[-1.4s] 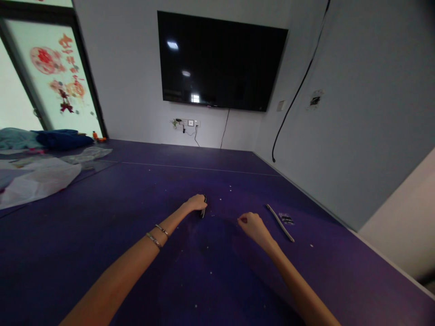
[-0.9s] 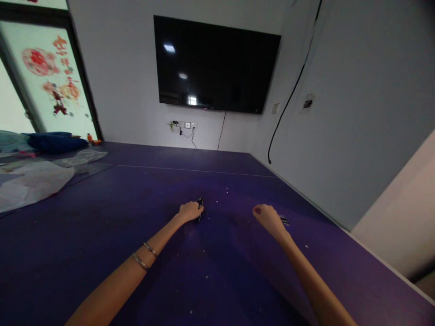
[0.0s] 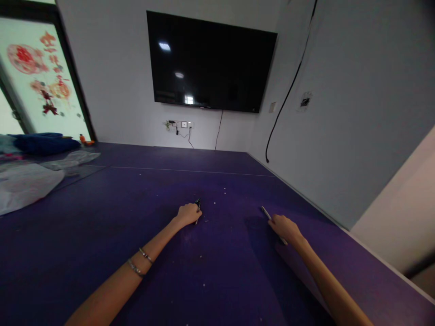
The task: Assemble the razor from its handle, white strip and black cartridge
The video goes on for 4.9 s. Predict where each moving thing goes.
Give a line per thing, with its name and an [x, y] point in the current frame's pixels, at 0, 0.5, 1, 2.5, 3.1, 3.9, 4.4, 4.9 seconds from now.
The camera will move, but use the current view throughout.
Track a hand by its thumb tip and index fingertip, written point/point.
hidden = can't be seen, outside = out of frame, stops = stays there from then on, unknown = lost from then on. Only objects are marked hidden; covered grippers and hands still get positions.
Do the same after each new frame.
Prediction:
long white strip: [273, 224] [229, 218] [214, 217] stops
black razor cartridge: [281, 221] [281, 221] [281, 221] [280, 220] [276, 219] [224, 210] stops
left hand: [200, 211]/[196, 215] [200, 211]/[196, 213] [201, 212]/[197, 213] [193, 201]/[193, 208] [192, 202]/[192, 209] stops
right hand: [270, 221]/[273, 225] [227, 213]/[230, 216] [212, 212]/[215, 213] [288, 225]/[275, 213] [279, 222]/[272, 212] [225, 216]/[220, 203] [225, 216]/[220, 201] [228, 214]/[224, 199]

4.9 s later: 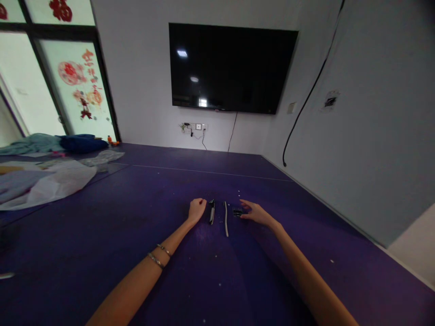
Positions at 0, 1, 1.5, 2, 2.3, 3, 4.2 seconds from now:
black and silver razor handle: [212, 213] [212, 213] [212, 213] [212, 213] [212, 213] [216, 210] [208, 205]
left hand: [204, 200]/[203, 208] [190, 202]/[191, 198] [190, 206]/[191, 201] [189, 206]/[191, 202] [191, 206]/[196, 202] [221, 211]/[215, 209] [211, 200]/[212, 203]
right hand: [242, 216]/[238, 200] [256, 215]/[251, 210] stops

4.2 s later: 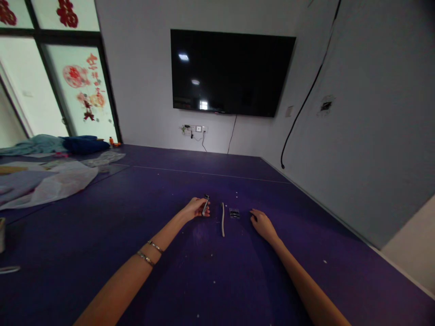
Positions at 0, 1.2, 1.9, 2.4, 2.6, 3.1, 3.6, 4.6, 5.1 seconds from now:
black and silver razor handle: [206, 206] [199, 213] [199, 213] [201, 205] [206, 201] [213, 199] [217, 199] stops
long white strip: [223, 219] [223, 219] [223, 219] [223, 219] [223, 219] [223, 219] [223, 219] [223, 219] [231, 206]
left hand: [209, 200]/[210, 204] [205, 202]/[201, 212] [202, 205]/[199, 213] [205, 194]/[203, 204] [210, 191]/[210, 202] [215, 195]/[219, 199] [222, 200]/[221, 200] stops
right hand: [253, 217]/[249, 212] [253, 217]/[250, 211] [253, 216]/[249, 212] [253, 216]/[249, 211] [253, 216]/[249, 211] [253, 217]/[249, 212] [253, 217]/[249, 212] [220, 219]/[225, 223] [232, 208]/[232, 215]

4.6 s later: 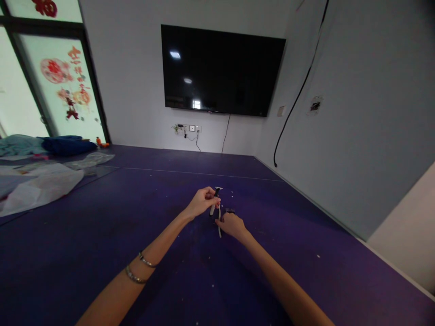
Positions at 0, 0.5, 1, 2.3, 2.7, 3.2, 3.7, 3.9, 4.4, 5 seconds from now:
long white strip: [220, 220] [227, 206] [243, 182] [230, 192] [229, 195] [231, 193] [230, 196] [231, 193] stops
right hand: [217, 220]/[222, 224] [228, 208]/[229, 215] [255, 190]/[250, 187] [244, 195]/[240, 193] [244, 195]/[240, 194] stops

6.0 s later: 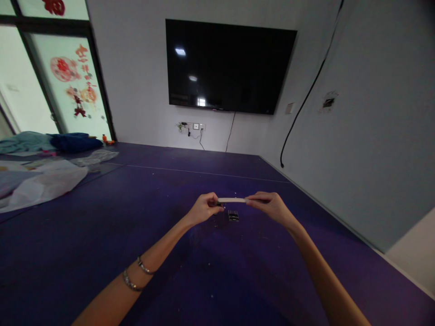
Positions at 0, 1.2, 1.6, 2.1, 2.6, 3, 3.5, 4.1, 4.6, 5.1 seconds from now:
long white strip: [235, 199] [241, 198] [242, 199] [240, 202] [242, 200] [241, 200] [235, 203] [240, 198] [251, 174] [245, 188]
left hand: [225, 211]/[217, 206] [227, 210]/[221, 207] [228, 212]/[222, 208] [229, 212]/[222, 208] [228, 213]/[221, 209] [228, 213]/[221, 209] [228, 214]/[220, 210] [227, 214]/[221, 210] [222, 201]/[217, 202] [219, 195]/[222, 201]
right hand: [249, 202]/[246, 201] [252, 203]/[248, 202] [253, 204]/[249, 202] [252, 205]/[248, 203] [253, 204]/[249, 202] [252, 203]/[248, 202] [250, 204]/[247, 203] [254, 200]/[251, 199] [258, 188]/[253, 184] [245, 195]/[244, 195]

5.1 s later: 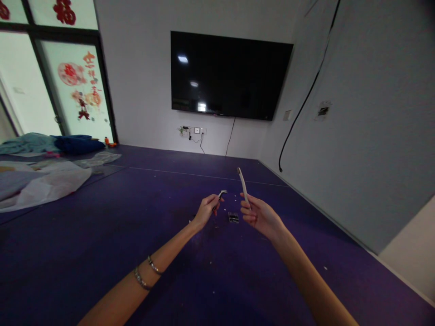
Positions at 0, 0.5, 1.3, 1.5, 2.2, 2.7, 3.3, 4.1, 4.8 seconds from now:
long white strip: [245, 189] [233, 212] [233, 212] [239, 214] [231, 220] [236, 215] [226, 225] [229, 222] [230, 220]
left hand: [220, 197]/[223, 202] [219, 199]/[220, 203] [220, 199]/[220, 206] [219, 199]/[220, 206] [217, 198]/[217, 205] [218, 199]/[218, 207] [219, 200]/[219, 208] [220, 201]/[220, 209] [221, 203]/[221, 211]
right hand: [245, 196]/[244, 196] [234, 222]/[231, 228] [236, 221]/[232, 229] [238, 224]/[235, 231] [233, 226]/[231, 237] [235, 225]/[233, 235] [230, 230]/[228, 241] [232, 229]/[228, 239] [230, 226]/[226, 235]

